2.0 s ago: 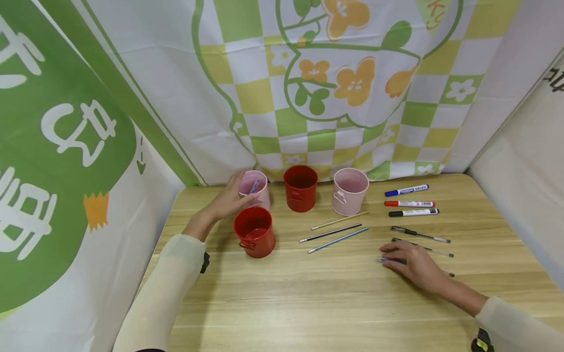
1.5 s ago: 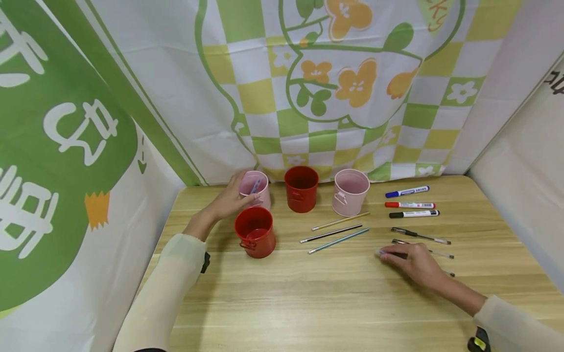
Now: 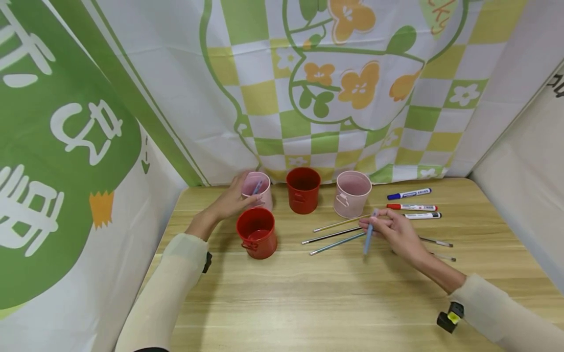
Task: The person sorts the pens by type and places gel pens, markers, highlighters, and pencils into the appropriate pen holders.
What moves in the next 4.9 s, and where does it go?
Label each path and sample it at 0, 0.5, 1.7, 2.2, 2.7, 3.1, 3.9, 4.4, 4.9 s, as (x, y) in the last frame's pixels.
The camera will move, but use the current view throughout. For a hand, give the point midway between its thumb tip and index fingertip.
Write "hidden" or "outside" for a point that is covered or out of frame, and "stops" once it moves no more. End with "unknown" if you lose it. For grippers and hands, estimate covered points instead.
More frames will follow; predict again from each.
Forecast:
light blue highlighter: (369, 234) (356, 221) (314, 191) (294, 179) (280, 174) (271, 177) (262, 184) (256, 187) (256, 187)
right hand: (361, 218) (349, 207) (308, 184) (291, 171) (276, 166) (268, 169) (259, 178) stops

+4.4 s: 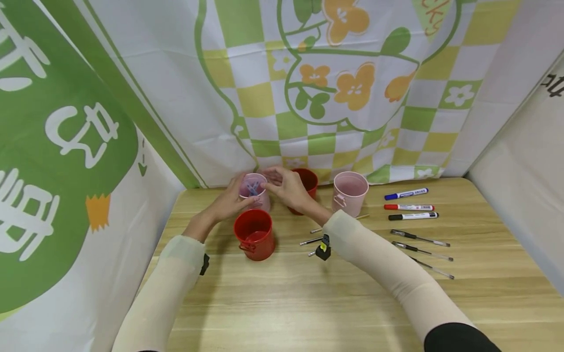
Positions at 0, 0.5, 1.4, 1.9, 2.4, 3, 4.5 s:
teal pencil: (313, 254) (313, 254) (313, 254) (313, 254) (313, 254) (313, 254) (322, 245)
left hand: (249, 185) (249, 185) (251, 175) (263, 172) (279, 175) (291, 179) unknown
right hand: (256, 179) (258, 181) (276, 187) (290, 198) (304, 209) (319, 230) (322, 246)

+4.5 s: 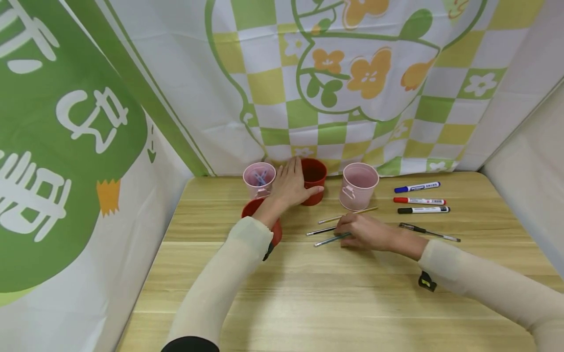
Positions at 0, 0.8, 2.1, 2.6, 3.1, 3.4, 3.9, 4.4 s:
teal pencil: (337, 238) (338, 238) (334, 241) (333, 230) (340, 213) (346, 198) (361, 184) (365, 159)
right hand: (329, 238) (327, 238) (327, 237) (326, 230) (333, 214) (337, 201) (349, 174) (357, 151)

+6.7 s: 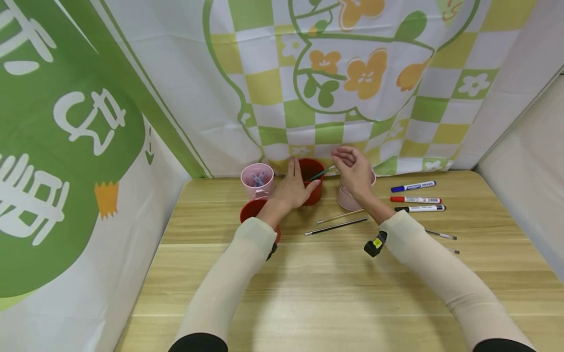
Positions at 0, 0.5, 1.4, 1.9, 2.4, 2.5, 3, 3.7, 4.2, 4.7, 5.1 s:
right hand: (326, 155) (331, 155) (335, 171) (332, 188) (324, 212) (322, 214) (315, 227) (311, 232) stops

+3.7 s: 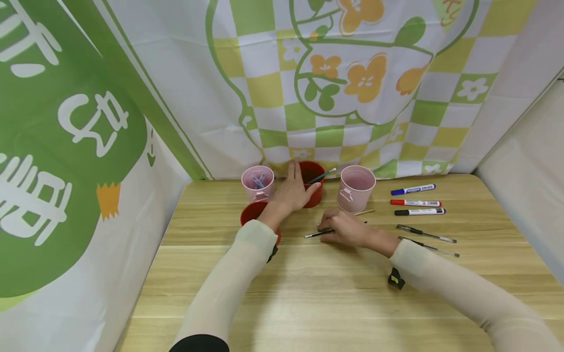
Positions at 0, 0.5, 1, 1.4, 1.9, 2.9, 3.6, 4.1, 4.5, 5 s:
black pencil: (329, 231) (330, 231) (332, 232) (335, 233) (336, 233) (345, 222) (347, 193) (351, 172) (353, 164) (344, 165)
right hand: (311, 234) (312, 233) (312, 234) (313, 235) (314, 232) (326, 209) (338, 179) (348, 161) (353, 155) (348, 155)

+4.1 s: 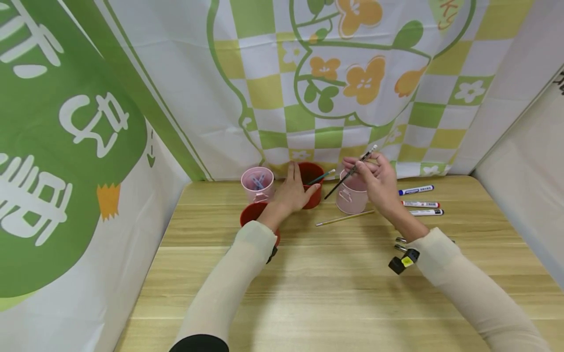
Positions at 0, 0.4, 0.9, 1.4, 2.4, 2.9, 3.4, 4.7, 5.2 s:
black pencil: (350, 173) (353, 165) (343, 166) (339, 168) (320, 176) stops
right hand: (348, 162) (352, 156) (347, 156) (340, 159) (332, 164) (333, 169) (333, 179) (324, 224) (324, 226)

